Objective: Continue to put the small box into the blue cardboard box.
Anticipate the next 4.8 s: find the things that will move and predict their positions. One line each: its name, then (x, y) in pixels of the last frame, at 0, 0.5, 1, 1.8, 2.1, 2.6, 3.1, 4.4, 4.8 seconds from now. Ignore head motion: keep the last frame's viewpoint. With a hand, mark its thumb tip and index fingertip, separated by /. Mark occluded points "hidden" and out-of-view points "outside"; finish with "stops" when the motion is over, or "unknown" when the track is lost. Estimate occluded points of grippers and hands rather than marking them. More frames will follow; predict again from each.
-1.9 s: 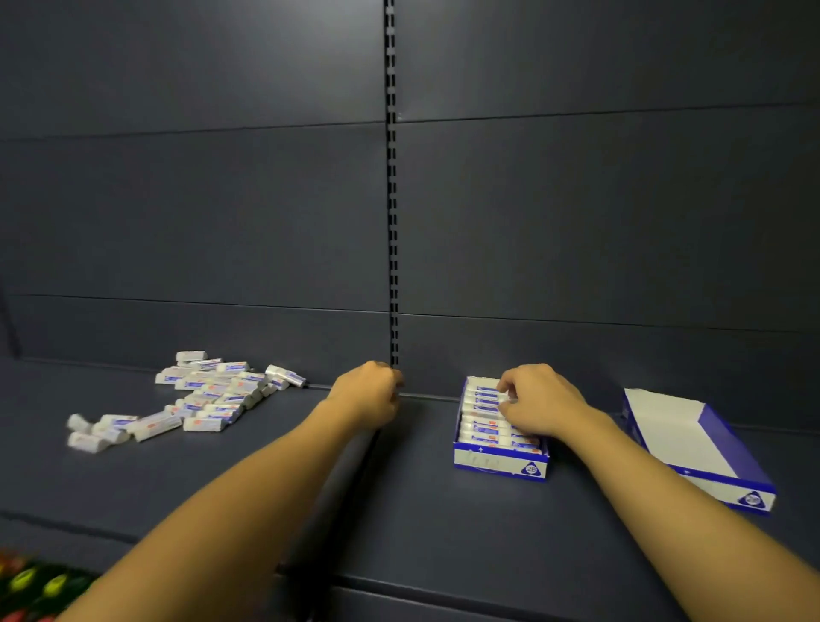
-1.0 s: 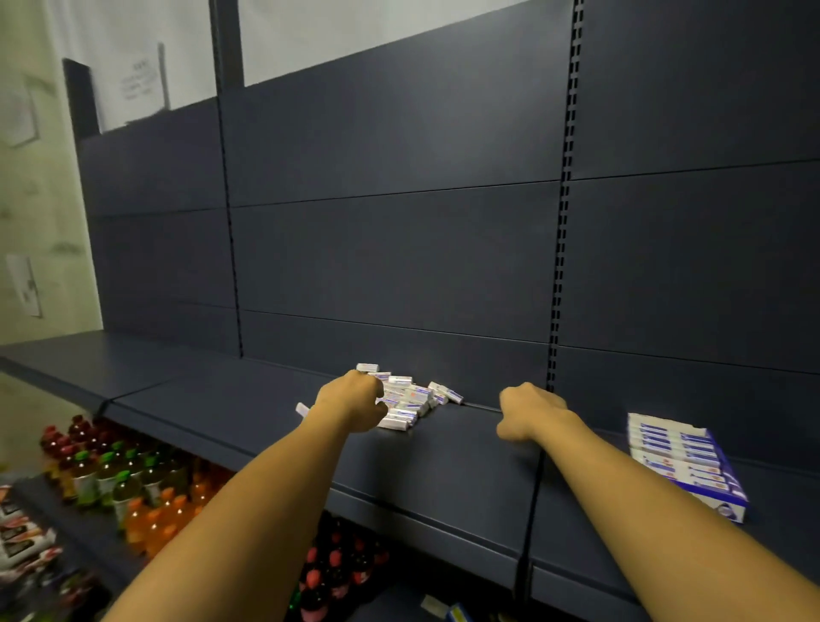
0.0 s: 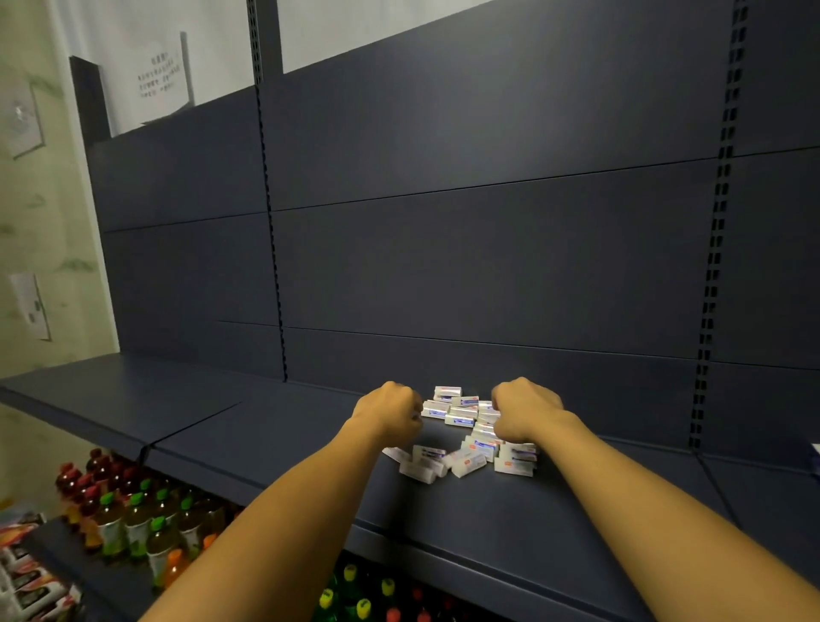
small white and blue eraser box: (436, 405) (436, 405) (436, 405) (435, 404) (425, 403) (423, 404) (424, 404) (470, 407) (513, 420)
small white and blue eraser box: (459, 421) (459, 421) (459, 421) (458, 421) (453, 420) (453, 425) (454, 423) (523, 424) (615, 470)
left hand: (411, 415)/(415, 414) (413, 403)/(418, 399) (427, 405)/(437, 396) (424, 407)/(429, 402) (419, 406)/(423, 397) (417, 408)/(421, 400) (419, 407)/(424, 400) (464, 410)/(468, 399) (497, 417)/(505, 412)
right hand: (508, 420)/(501, 412) (477, 405)/(472, 396) (473, 410)/(464, 395) (461, 418)/(464, 411) (452, 418)/(456, 407) (454, 421)/(462, 412) (450, 419)/(461, 417) (525, 429)/(539, 428) (623, 471)/(646, 465)

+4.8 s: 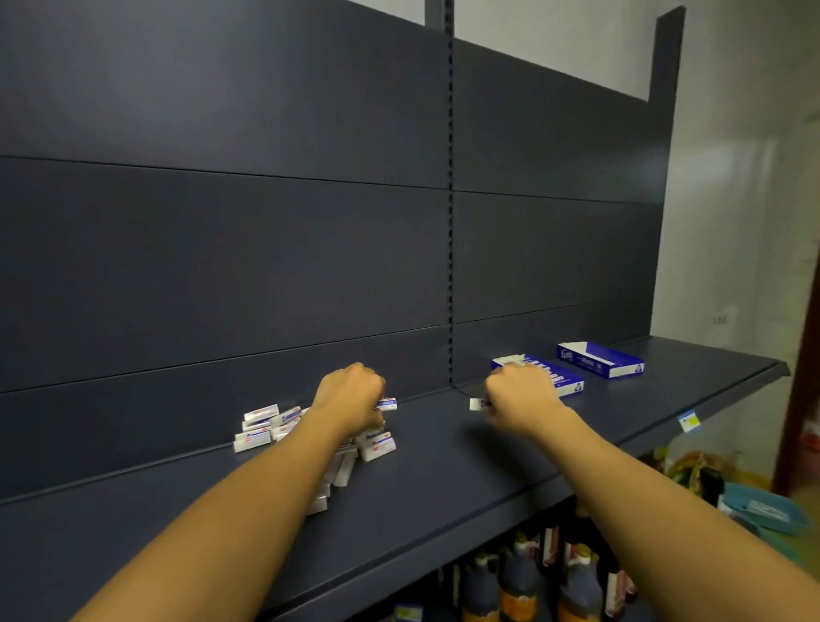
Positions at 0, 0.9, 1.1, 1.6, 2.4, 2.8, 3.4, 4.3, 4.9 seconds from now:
small white and blue eraser box: (386, 404) (492, 396) (503, 385) (506, 349) (520, 348) (522, 355) (534, 370) (532, 375) (532, 376)
small white and blue eraser box: (479, 404) (590, 398) (589, 385) (569, 345) (560, 340) (545, 350) (546, 353) (552, 367) (548, 370)
left hand: (372, 408)/(374, 401) (483, 400)/(476, 394) (493, 389)/(488, 384) (500, 354)/(495, 350) (516, 350)/(511, 347) (519, 357)/(515, 352) (532, 367)/(527, 361) stops
right hand: (490, 400)/(495, 392) (596, 398)/(601, 394) (595, 384)/(595, 378) (572, 347)/(573, 344) (556, 344)/(556, 341) (542, 354)/(533, 346) (542, 358)/(535, 349) (548, 370)/(536, 362) (545, 373)/(537, 367)

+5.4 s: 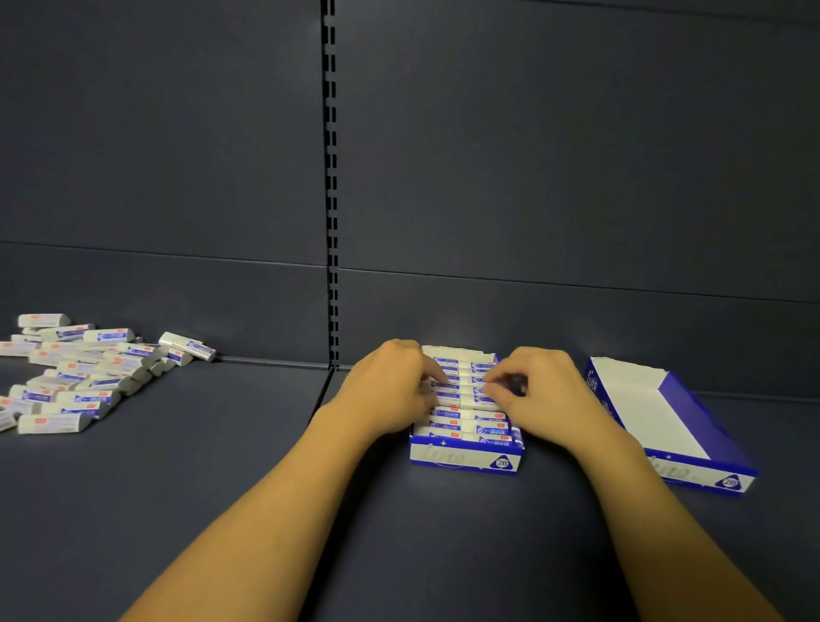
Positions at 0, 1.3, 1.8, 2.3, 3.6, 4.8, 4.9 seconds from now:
left hand: (438, 389)/(448, 369) outside outside outside outside/(1, 330) outside/(15, 335) outside/(14, 338)
right hand: (485, 387)/(484, 375) (247, 428)/(286, 415) outside/(40, 455) outside (28, 325)/(34, 317) (40, 350)/(44, 348) (42, 351)/(40, 353)

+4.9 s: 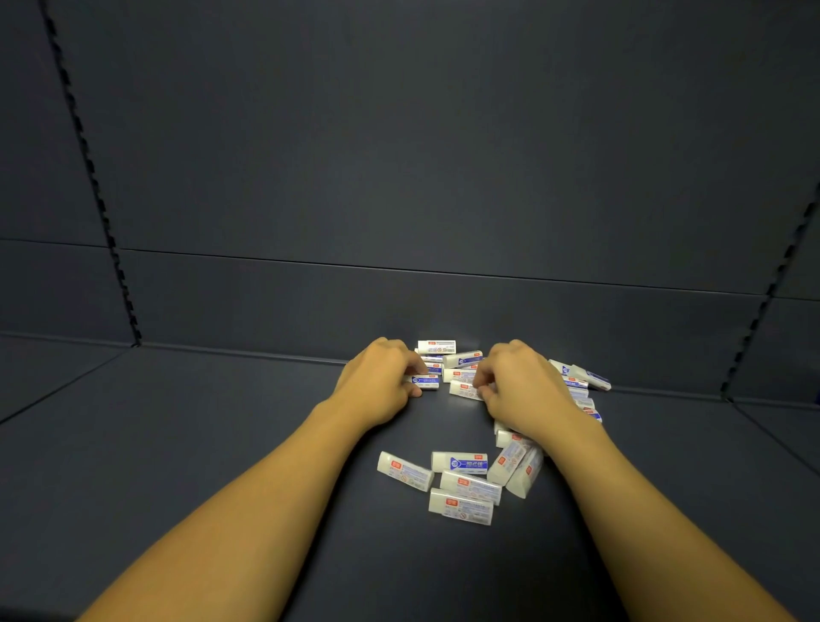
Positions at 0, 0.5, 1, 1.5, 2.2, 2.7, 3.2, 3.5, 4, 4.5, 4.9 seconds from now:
small white and blue eraser box: (424, 382) (424, 383) (424, 383) (420, 370) (518, 373) (669, 403) outside outside outside outside outside
small white and blue eraser box: (466, 390) (465, 397) (464, 396) (476, 382) (650, 408) outside outside outside outside outside outside
left hand: (417, 386)/(424, 365) (415, 386)/(424, 367) (415, 386)/(423, 367) (412, 375)/(416, 357) (512, 372)/(519, 357) (660, 406)/(657, 380) outside outside outside outside outside
right hand: (482, 381)/(472, 383) (479, 392)/(477, 390) (478, 395)/(484, 399) (479, 388)/(471, 367) (679, 410)/(672, 399) outside outside outside outside outside outside

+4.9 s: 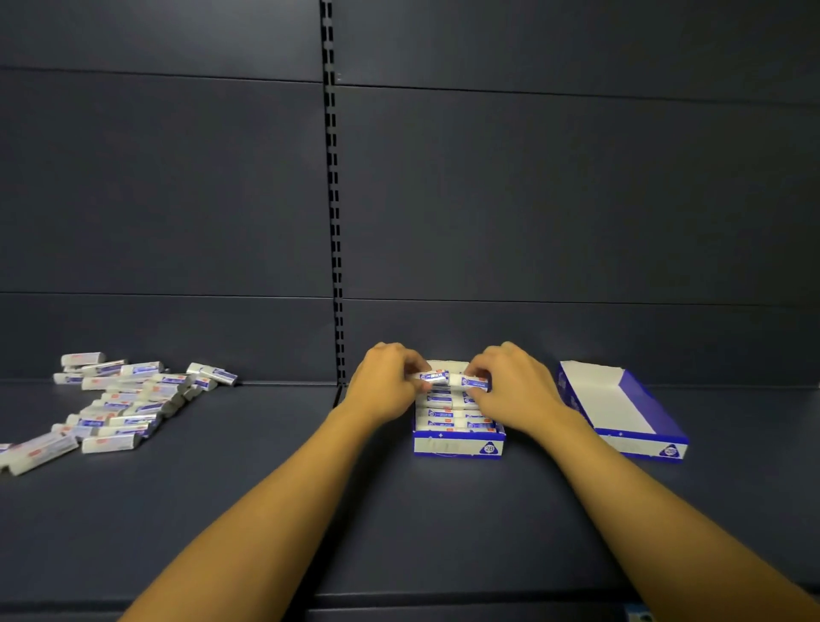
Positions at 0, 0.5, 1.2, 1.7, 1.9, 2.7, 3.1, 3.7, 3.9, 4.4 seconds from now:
small white and blue eraser box: (433, 377) (440, 399) (441, 408) (441, 411) (440, 410) (440, 408) (440, 406) hidden hidden hidden
small white and blue eraser box: (469, 381) (473, 383) (473, 393) (473, 399) (472, 405) (471, 409) (468, 407) hidden hidden hidden
left hand: (429, 380)/(426, 366) (440, 400)/(442, 383) (440, 411)/(440, 391) (434, 405)/(440, 392) (435, 404)/(439, 391) (431, 406)/(438, 393) (419, 382)/(425, 376) (266, 423)/(262, 414) (200, 437)/(193, 427) outside
right hand: (466, 387)/(463, 369) (470, 392)/(470, 373) (468, 402)/(470, 383) (471, 405)/(469, 383) (472, 411)/(471, 390) (470, 416)/(469, 399) (470, 393)/(467, 377) (406, 404)/(398, 393) (365, 420)/(364, 410) (221, 448)/(229, 441)

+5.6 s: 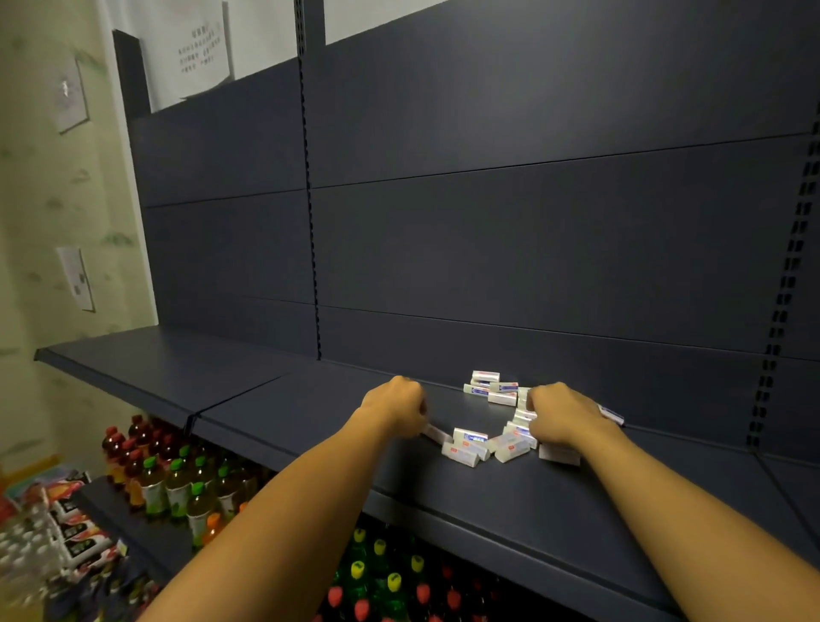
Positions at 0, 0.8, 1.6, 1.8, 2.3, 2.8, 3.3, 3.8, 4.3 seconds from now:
small white and blue eraser box: (475, 390) (475, 390) (475, 390) (477, 390) (454, 393) (454, 396) (453, 395) (446, 387) (474, 378)
small white and blue eraser box: (505, 386) (505, 386) (500, 389) (497, 393) (494, 400) (490, 400) (493, 401) (494, 393) (518, 387)
left hand: (418, 416)/(415, 423) (455, 395)/(465, 394) (460, 381)/(466, 382) (465, 386)/(465, 384) (441, 390)/(445, 391) (445, 395)/(448, 392) (444, 396)/(447, 393) (439, 389)/(441, 386) (465, 380)/(467, 377)
right hand: (541, 421)/(533, 413) (535, 397)/(524, 389) (512, 386)/(506, 384) (510, 389)/(507, 391) (510, 399)/(501, 401) (507, 400)/(499, 400) (504, 403)/(499, 399) (512, 391)/(501, 396) (533, 385)/(522, 388)

